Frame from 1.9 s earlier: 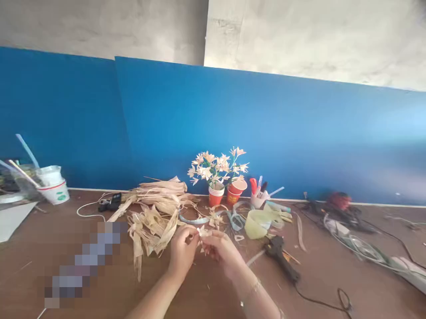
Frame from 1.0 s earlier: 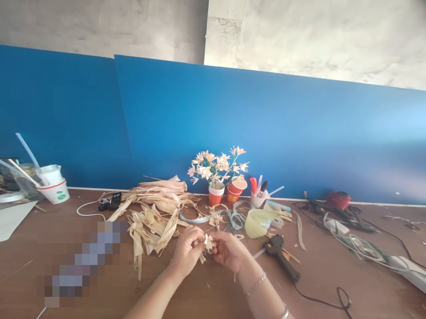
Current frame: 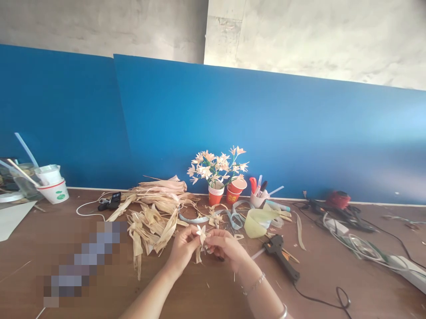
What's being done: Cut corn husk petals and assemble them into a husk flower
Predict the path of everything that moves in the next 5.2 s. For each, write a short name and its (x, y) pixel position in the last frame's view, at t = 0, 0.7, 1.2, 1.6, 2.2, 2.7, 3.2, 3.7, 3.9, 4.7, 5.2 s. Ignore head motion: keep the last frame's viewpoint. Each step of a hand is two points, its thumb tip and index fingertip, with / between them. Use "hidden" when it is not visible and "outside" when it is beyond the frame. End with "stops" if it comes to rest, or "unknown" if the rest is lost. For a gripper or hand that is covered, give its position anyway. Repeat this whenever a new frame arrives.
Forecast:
small corn husk flower: (201, 232) (211, 253) (207, 241) (202, 237) (197, 228) (202, 230) (202, 229) (203, 229) (203, 229) (202, 228) (195, 221)
black-handled scissors: (221, 254) (221, 254) (221, 254) hidden hidden hidden hidden hidden hidden hidden (220, 240)
left hand: (205, 234)/(201, 241) (210, 251)/(209, 257) (200, 241)/(203, 248) (197, 239)/(200, 246) (194, 232)/(196, 235) (201, 232)/(202, 235) (200, 232)/(201, 236) (200, 232)/(202, 236) (200, 233)/(203, 238) (199, 230)/(201, 233) (198, 226)/(197, 228)
right hand: (204, 240)/(208, 243) (208, 243)/(213, 250) (212, 225)/(215, 232) (207, 238)/(205, 242) (207, 236)/(206, 237) (210, 231)/(207, 234) (209, 232)/(208, 236) (209, 231)/(207, 236) (209, 232)/(208, 239) (213, 230)/(211, 231) (225, 247)/(225, 245)

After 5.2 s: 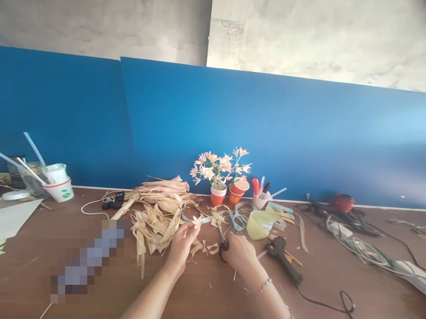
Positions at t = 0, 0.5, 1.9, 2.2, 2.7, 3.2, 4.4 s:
small corn husk flower: (197, 222) (194, 221) (195, 225) (194, 224) (199, 227) (204, 231) (205, 234)
black-handled scissors: (222, 241) (228, 237) (216, 249) (215, 259) (206, 270) stops
left hand: (200, 226)/(199, 228) (197, 225)/(197, 224) (197, 229)/(197, 229) (196, 226)/(195, 227) (200, 230)/(201, 231) (203, 235)/(205, 236) (206, 234)/(203, 239)
right hand: (227, 248)/(227, 246) (236, 244)/(228, 237) (221, 254)/(211, 247) (218, 270)/(212, 255) (216, 283)/(206, 268) (206, 235)/(211, 243) (208, 239)/(211, 244)

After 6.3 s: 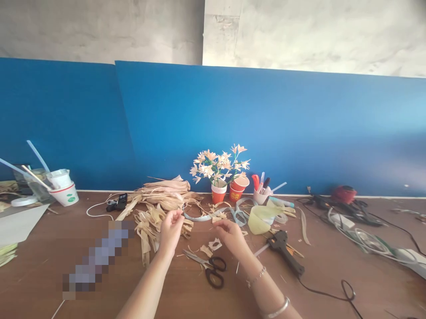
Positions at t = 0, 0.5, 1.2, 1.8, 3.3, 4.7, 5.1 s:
black-handled scissors: (210, 268) (209, 267) (205, 255) (207, 235) (217, 229) (222, 225) (216, 231)
wide piece of corn husk: hidden hidden hidden hidden (201, 222) (192, 221) (191, 225)
left hand: (184, 215)/(183, 213) (197, 248)/(202, 250) (140, 215)/(144, 208) (158, 213)/(160, 210) (204, 224)/(208, 228) (197, 223)/(196, 223) (195, 227)/(195, 231)
right hand: (216, 229)/(213, 227) (218, 274)/(209, 265) (212, 266)/(198, 255) (200, 241)/(199, 228) (205, 231)/(212, 219) (215, 221)/(212, 226) (219, 240)/(212, 232)

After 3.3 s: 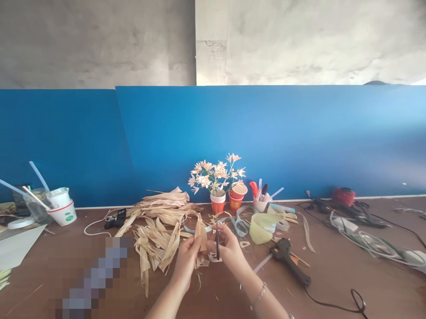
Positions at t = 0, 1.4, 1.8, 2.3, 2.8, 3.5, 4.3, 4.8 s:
black-handled scissors: (217, 240) (222, 235) (217, 243) (214, 248) (224, 235) (219, 241) (209, 253) (208, 252)
wide piece of corn husk: (200, 234) (191, 234) (191, 239) (199, 246) (199, 247) (193, 237) (190, 235) (189, 234)
husk scrap with petal-shaped hole: (214, 258) (214, 258) (214, 258) (200, 272) (189, 281) (195, 280) stops
left hand: (204, 236)/(208, 240) (196, 235)/(196, 236) (195, 240)/(196, 244) (201, 247)/(201, 254) (202, 248)/(206, 254) (196, 239)/(195, 244) (194, 233)/(194, 240) (194, 232)/(192, 240)
right hand: (206, 244)/(212, 230) (215, 232)/(213, 237) (221, 253)/(214, 244) (220, 258)/(212, 249) (214, 237)/(217, 233) (208, 240)/(210, 240) (199, 254)/(202, 260) (199, 253)/(203, 259)

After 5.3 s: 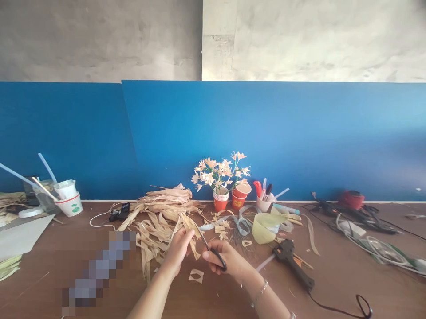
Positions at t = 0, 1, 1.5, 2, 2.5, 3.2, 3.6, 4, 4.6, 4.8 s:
left hand: (196, 228)/(195, 237) (197, 232)/(195, 241) (197, 235)/(196, 239) (199, 233)/(199, 237) (200, 235)/(200, 239) (190, 224)/(189, 225) (190, 224)/(187, 229) stops
right hand: (201, 253)/(206, 258) (202, 259)/(208, 261) (203, 256)/(208, 260) (201, 260)/(205, 260) (199, 260)/(205, 259) (200, 266)/(207, 266) (201, 267)/(207, 267) (201, 266)/(207, 265) stops

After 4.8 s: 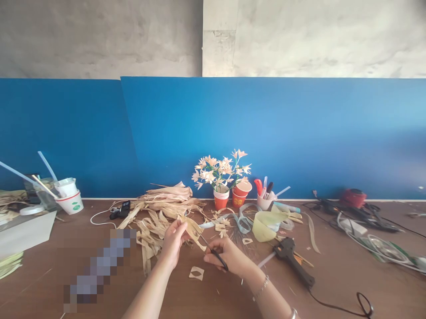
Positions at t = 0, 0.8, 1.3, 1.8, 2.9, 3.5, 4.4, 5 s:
wide piece of corn husk: (192, 230) (181, 228) (188, 232) (192, 234) (190, 230) (194, 234) (197, 235) (200, 236)
left hand: (189, 222)/(187, 227) (181, 218)/(176, 222) (189, 222)/(184, 226) (195, 225)/(189, 228) (189, 222)/(185, 227) (194, 225)/(190, 230) (195, 226)/(192, 232) (196, 227)/(194, 233)
right hand: (201, 260)/(208, 260) (211, 262)/(215, 266) (210, 264)/(217, 270) (209, 264)/(215, 269) (208, 263)/(215, 267) (206, 263)/(213, 268) (203, 259)/(209, 263) (202, 257)/(207, 260)

